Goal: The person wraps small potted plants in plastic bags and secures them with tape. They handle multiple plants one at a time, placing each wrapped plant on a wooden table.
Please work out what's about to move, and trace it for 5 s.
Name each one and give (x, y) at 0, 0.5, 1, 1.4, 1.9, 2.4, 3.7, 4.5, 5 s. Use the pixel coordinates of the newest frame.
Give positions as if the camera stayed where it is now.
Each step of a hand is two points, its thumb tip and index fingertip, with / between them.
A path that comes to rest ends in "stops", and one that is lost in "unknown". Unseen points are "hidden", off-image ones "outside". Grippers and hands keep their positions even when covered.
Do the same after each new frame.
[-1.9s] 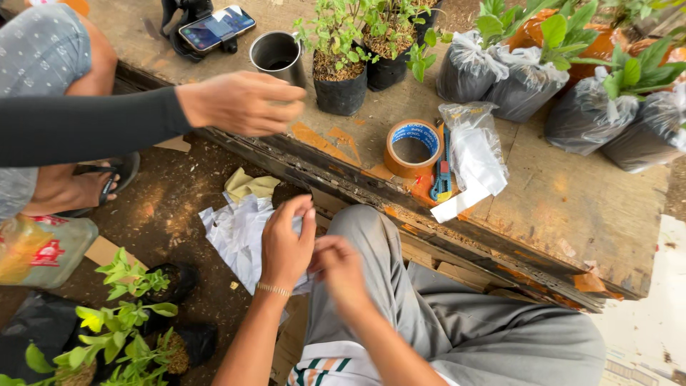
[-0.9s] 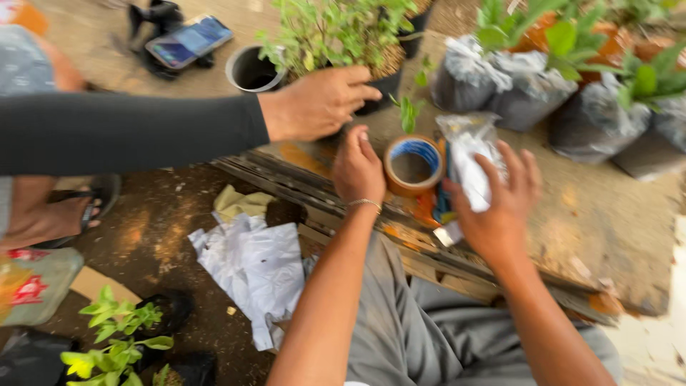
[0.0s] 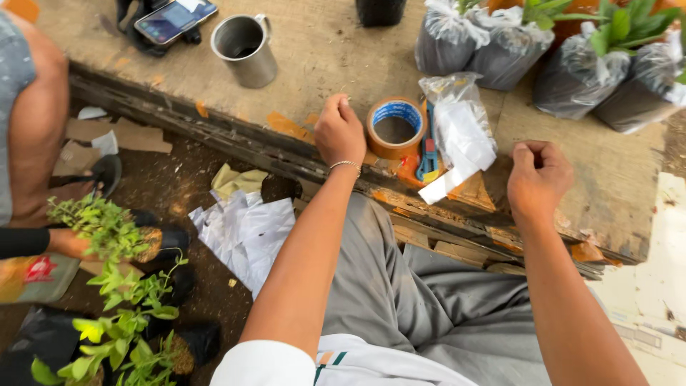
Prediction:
leafy plant in black pot: (381, 10) (381, 10) (381, 10) outside (367, 13) (370, 26) stops
clear pack of white bags: (459, 127) (459, 127) (459, 127) (459, 127) (459, 127) (459, 127) (456, 110) (449, 107) (451, 105)
left hand: (344, 101)/(345, 97) (347, 98)/(340, 98) outside/(359, 10) outside (332, 19)/(335, 42) (284, 169)/(279, 192) (480, 169)/(472, 155) (465, 149)/(442, 135) (460, 157)/(452, 137)
right hand: (523, 147)/(520, 150) (513, 144)/(510, 148) (501, 147)/(502, 149) (493, 151)/(497, 154) (494, 147)/(498, 148) (495, 145)/(498, 146) (480, 146)/(478, 149) (495, 148)/(512, 127) (472, 148)/(478, 138)

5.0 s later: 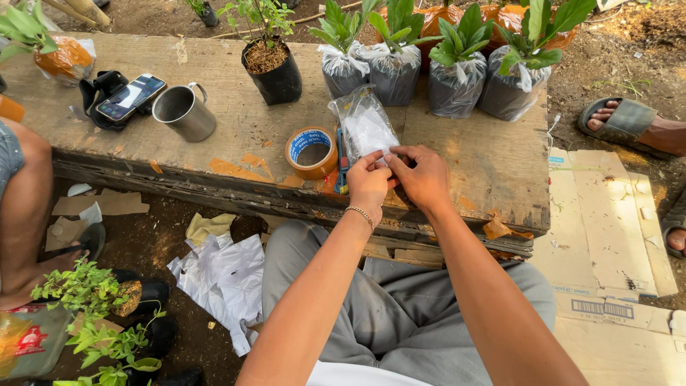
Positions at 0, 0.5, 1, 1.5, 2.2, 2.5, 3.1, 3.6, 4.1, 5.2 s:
thin white plastic bag: hidden hidden hidden (420, 137) (465, 92) (465, 123) (399, 267) (379, 285) (381, 275) (442, 286)
clear pack of white bags: (366, 125) (365, 125) (368, 122) (382, 125) (372, 123) (374, 131) stops
left hand: (390, 168)/(382, 152) (386, 154)/(394, 154) (393, 144)/(396, 144) (412, 175)/(418, 149) (394, 172)/(376, 142) (409, 185)/(399, 182) (365, 273)/(377, 279) (382, 286)/(390, 289) (344, 259)/(342, 268) (428, 340)/(431, 322)
right hand: (389, 158)/(396, 148) (397, 152)/(396, 153) (398, 179)/(402, 181) (444, 147)/(446, 153) (588, 35)/(568, 52) (566, 186)/(538, 190) (383, 342)/(386, 350) (379, 298)/(397, 305) (416, 277)/(430, 285) (482, 267)/(444, 260)

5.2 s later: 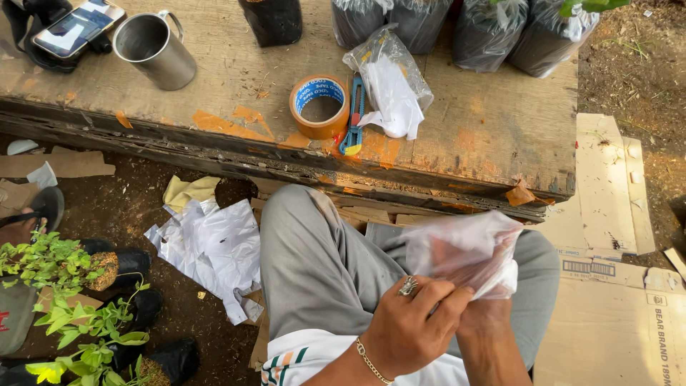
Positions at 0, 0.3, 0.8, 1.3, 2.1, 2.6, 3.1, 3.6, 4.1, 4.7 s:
leafy plant in black pot: (272, 18) (272, 18) (272, 18) (272, 18) (272, 18) (272, 18) (272, 18) (272, 18) (269, 0) (257, 1)
thin white plastic bag: (466, 252) (451, 233) (425, 235) (398, 249) (411, 247) (374, 238) (314, 243) (251, 241) (245, 243) (271, 230)
left hand: (455, 307)/(463, 290) (450, 300)/(453, 280) (416, 269)/(410, 256) (360, 248)/(371, 238) (376, 258)/(359, 271) (358, 254)/(345, 253) (305, 238)/(300, 238) (231, 241)/(229, 243) (223, 246)/(222, 247) (246, 227)/(244, 223)
right hand: (506, 231)/(462, 225) (479, 224)/(447, 191) (424, 268)/(425, 260) (423, 258)/(437, 225) (439, 236)/(462, 243) (401, 242)/(416, 242) (329, 219)/(342, 203) (278, 37)/outside (278, 23)/outside (268, 27)/outside

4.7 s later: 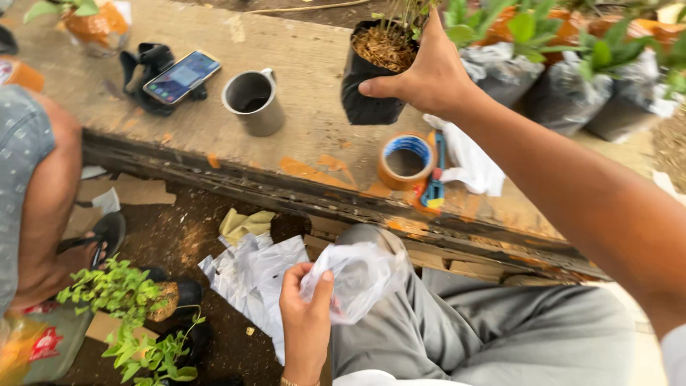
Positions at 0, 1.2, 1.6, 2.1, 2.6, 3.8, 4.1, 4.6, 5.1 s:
leafy plant in black pot: (377, 73) (617, 197) (611, 198) (600, 193) (598, 189) (594, 192) (602, 196) (617, 195) (641, 189)
thin white plastic bag: (357, 279) (538, 206) (602, 224) (577, 214) (567, 214) (563, 216) (568, 225) (571, 200) (584, 199)
left hand: (329, 273)/(322, 267) (539, 180)/(548, 179) (547, 209)/(538, 191) (542, 217)/(541, 227) (582, 244)/(582, 253) (534, 177)/(515, 200) (569, 186)/(542, 212) (482, 194)/(483, 202) (543, 207)/(610, 199)
right hand: (369, 90)/(410, 9) (627, 200)/(625, 152) (596, 190)/(621, 148) (582, 174)/(618, 153) (579, 165)/(613, 173) (573, 174)/(642, 162) (563, 199)/(635, 161) (599, 204)/(650, 147) (631, 206)/(676, 151)

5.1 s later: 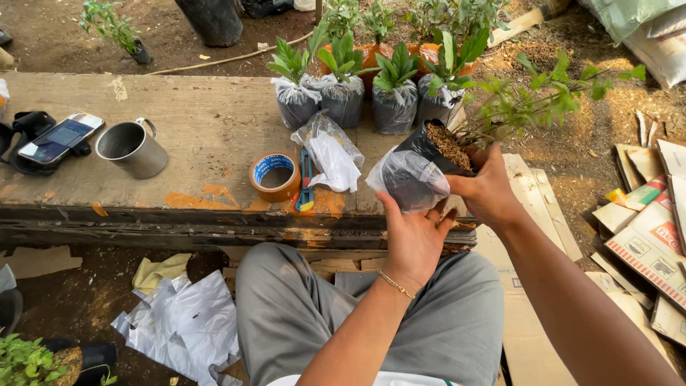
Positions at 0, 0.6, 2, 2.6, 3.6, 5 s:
leafy plant in black pot: (427, 163) (417, 171) (381, 189) (379, 191) (407, 191) (427, 152)
thin white plastic bag: (408, 180) (410, 187) (384, 220) (381, 219) (404, 210) (427, 147)
left hand: (379, 192)/(431, 177) (413, 227)/(349, 151) (397, 221)/(394, 175) (383, 227)/(352, 138) (421, 245)/(394, 147) (364, 161)/(377, 131)
right hand: (438, 179)/(461, 133) (414, 157)/(456, 101) (413, 175)/(428, 129) (389, 241)/(382, 197) (415, 208)/(402, 156) (455, 137)/(420, 119)

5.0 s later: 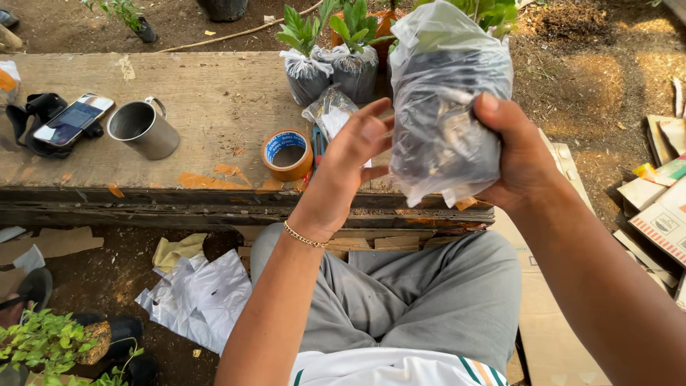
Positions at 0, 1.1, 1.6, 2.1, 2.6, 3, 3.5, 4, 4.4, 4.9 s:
leafy plant in black pot: (447, 123) (350, 147) (371, 159) (431, 169) (444, 170) (438, 159) (431, 156) (424, 152) (424, 147) (421, 156)
thin white plastic bag: (447, 118) (342, 135) (369, 172) (429, 188) (442, 185) (437, 168) (431, 164) (424, 157) (424, 156) (419, 161)
left hand: (380, 133)/(393, 102) (293, 163)/(340, 114) (369, 215)/(350, 90) (453, 231)/(399, 88) (436, 249)/(420, 143) (450, 227)/(420, 143) (446, 194)/(413, 124) (443, 174)/(403, 98) (440, 184)/(394, 92) (398, 118)/(390, 128)
right hand: (479, 105)/(439, 88) (381, 208)/(390, 214) (405, 230)/(419, 166) (411, 230)/(419, 184) (420, 220)/(431, 178) (442, 193)/(438, 152) (429, 184)/(432, 145) (432, 152)/(440, 129) (443, 151)/(457, 109) (473, 117)/(472, 129)

